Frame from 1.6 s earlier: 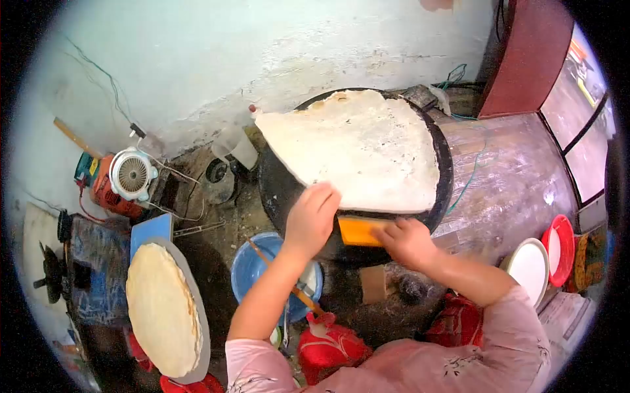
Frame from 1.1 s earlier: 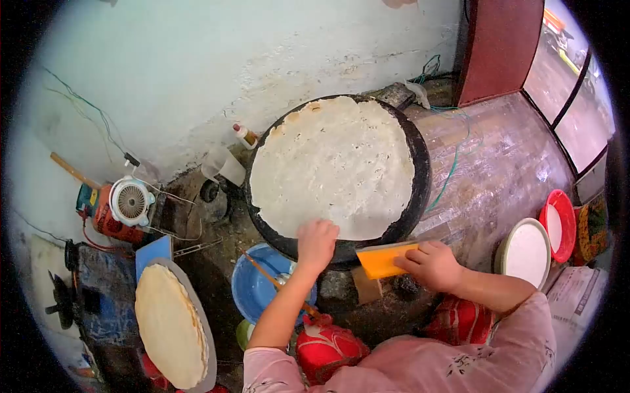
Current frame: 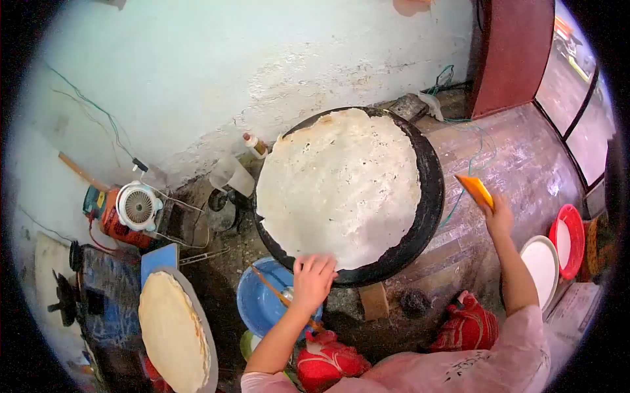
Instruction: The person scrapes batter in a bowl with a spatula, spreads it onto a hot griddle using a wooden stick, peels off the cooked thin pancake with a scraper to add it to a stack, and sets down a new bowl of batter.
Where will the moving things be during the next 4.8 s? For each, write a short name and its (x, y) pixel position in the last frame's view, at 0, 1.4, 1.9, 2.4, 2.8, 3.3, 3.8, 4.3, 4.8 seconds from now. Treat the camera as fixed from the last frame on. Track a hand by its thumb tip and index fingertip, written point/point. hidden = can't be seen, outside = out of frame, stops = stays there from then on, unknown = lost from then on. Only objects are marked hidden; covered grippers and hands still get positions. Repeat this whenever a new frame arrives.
large thin pancake: (338, 189) (326, 220) (263, 162) (351, 207) (348, 233) (341, 235) (337, 238) stops
orange scraper: (475, 192) (479, 246) (484, 249) (495, 241) (410, 184) (385, 170) (384, 171) (376, 170) (380, 176)
left hand: (330, 274)/(331, 262) (249, 251)/(252, 246) (280, 65)/(275, 69) (373, 273)/(379, 262) (357, 315)/(364, 307) (344, 323)/(353, 315) stops
right hand: (489, 206)/(493, 199) (487, 255)/(490, 246) (492, 259)/(494, 252) (504, 247)/(505, 236) (420, 181)/(428, 162) (392, 167)/(402, 149) (392, 167)/(401, 151) (383, 168)/(393, 137) (386, 172)/(394, 144)

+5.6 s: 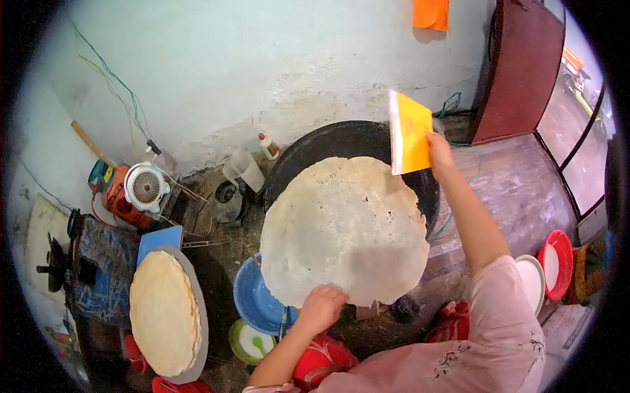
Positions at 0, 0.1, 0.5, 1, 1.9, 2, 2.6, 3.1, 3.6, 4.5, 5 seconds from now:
large thin pancake: (345, 232) (344, 231) (335, 231) (294, 245) (160, 319) (165, 316) stops
orange scraper: (411, 133) (435, 145) (447, 304) (383, 298) (220, 352) (248, 337) (338, 292) (232, 297) (164, 294) (169, 292) (169, 292)
wooden spreading stick: (260, 257) (260, 257) (260, 257) (260, 257) (260, 257) (260, 257) (260, 257) (260, 257) (278, 292) (321, 205) (386, 173)
left hand: (339, 304)/(346, 298) (338, 301)/(344, 296) (300, 291)/(306, 284) (219, 257)/(218, 252) (171, 372)/(168, 366) (170, 369)/(168, 364) (173, 371)/(169, 367) (209, 366)/(191, 353) (170, 306)/(169, 304) (257, 375)/(257, 370) (262, 373)/(263, 368)
right hand: (426, 134)/(419, 133) (451, 152)/(441, 148) (453, 264)/(464, 237) (374, 259)/(379, 249) (194, 325)/(180, 310) (223, 311)/(211, 292) (323, 278)/(320, 280) (244, 301)/(240, 297) (268, 312)/(274, 306) (339, 260)/(335, 241) (374, 212)/(378, 201)

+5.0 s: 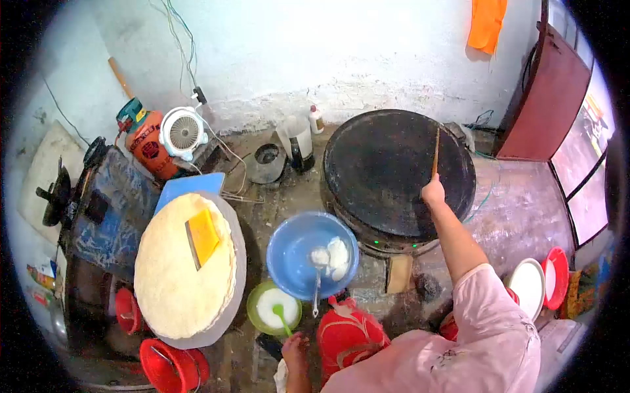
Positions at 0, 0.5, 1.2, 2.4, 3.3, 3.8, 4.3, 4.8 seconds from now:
wooden spreading stick: (436, 157) (470, 176) (452, 140) (285, 299) (290, 290) (266, 314) (271, 329) (271, 329)
left hand: (297, 337)/(297, 333) (302, 340)/(302, 335) (305, 338)/(308, 333) (299, 338)/(301, 341) (291, 321)/(277, 321) (272, 324)/(262, 318) (298, 340)/(290, 342) (305, 344)/(298, 341)
right hand: (430, 182)/(433, 175) (457, 183)/(464, 181) (468, 160)/(468, 158) (316, 293)/(318, 291) (333, 295)/(323, 286) (329, 297)/(327, 291) (364, 293)/(361, 292) (363, 296)/(362, 295)

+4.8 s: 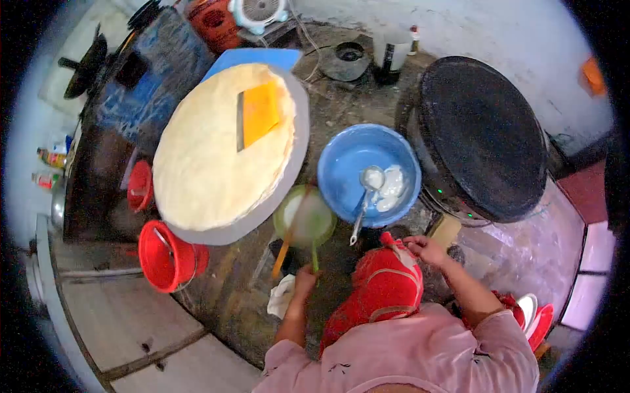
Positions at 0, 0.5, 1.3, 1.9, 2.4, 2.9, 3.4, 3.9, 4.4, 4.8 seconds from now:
blue plastic basin: (369, 176) (369, 176) (353, 207) (237, 317) (228, 318) stops
metal ladle: (364, 201) (364, 201) (353, 234) (252, 324) (241, 325) stops
beige basin of batter: (527, 310) (527, 310) (527, 310) (527, 310) (527, 310) (527, 310) (527, 310) (519, 325) (523, 306) (550, 274)
left hand: (324, 270)/(317, 264) (343, 223)/(345, 227) (329, 259)/(336, 259) (252, 349)/(255, 342) (248, 305)/(245, 300) (337, 296)/(308, 290) (535, 288)/(531, 280) (523, 292)/(517, 301) (520, 270)/(519, 280) (531, 232)/(535, 240)
right hand: (409, 245)/(406, 243) (406, 244)/(402, 243) (443, 270)/(444, 264) (443, 277)/(441, 269) (525, 289)/(522, 278) (493, 344)/(488, 343) (504, 356)/(497, 358) (516, 351)/(509, 348) (528, 335)/(523, 330) (578, 296)/(570, 292)

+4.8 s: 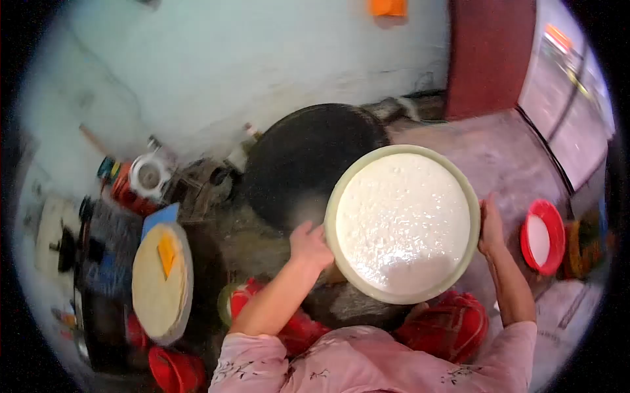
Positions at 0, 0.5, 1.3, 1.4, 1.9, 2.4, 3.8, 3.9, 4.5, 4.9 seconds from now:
blue plastic basin: outside outside outside outside outside outside outside outside outside (189, 380)
metal ladle: outside outside outside outside outside outside outside outside outside (194, 386)
beige basin of batter: (403, 224) (239, 250) (256, 273) (257, 270) (250, 248) (251, 264) stops
left hand: (309, 222)/(334, 221) (188, 256)/(200, 252) (215, 285)/(219, 283) (213, 279)/(217, 276) (213, 251)/(219, 250) (233, 340)/(216, 337) outside outside outside outside
right hand: (493, 192)/(471, 203) (290, 216)/(291, 222) (285, 262)/(288, 255) (294, 263)/(294, 254) (280, 251)/(281, 238) (315, 289)/(313, 288) (259, 287)/(256, 281) (232, 302)/(228, 294) outside outside/(210, 391)

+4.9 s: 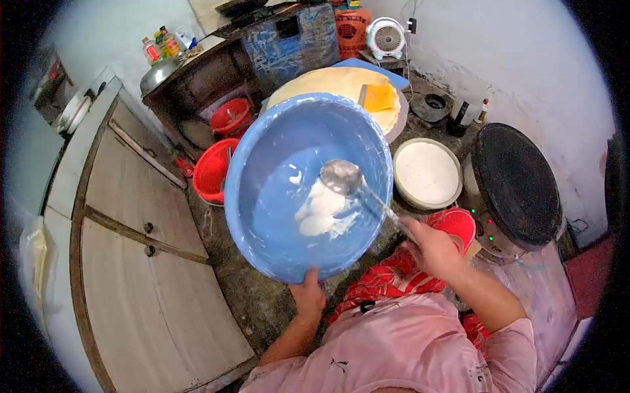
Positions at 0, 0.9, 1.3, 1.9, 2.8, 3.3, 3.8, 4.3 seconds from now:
blue plastic basin: (309, 188) (321, 177) (320, 178) (326, 175) (329, 138) (342, 82) (311, 92) (295, 104)
metal ladle: (369, 196) (350, 212) (361, 224) (380, 190) (409, 189) (468, 146) (468, 147) (438, 189)
left hand: (314, 267)/(299, 260) (307, 261)/(289, 247) (307, 260)/(295, 245) (304, 256)/(298, 244) (321, 216)/(311, 203) (336, 160)/(322, 153) (322, 172)/(304, 170) (317, 173)/(304, 172)
right hand: (406, 244)/(404, 217) (410, 252)/(395, 225) (423, 257)/(407, 235) (432, 237)/(420, 210) (456, 223)/(437, 220) (487, 195)/(489, 170) (473, 193)/(478, 173) (445, 204)/(443, 203)

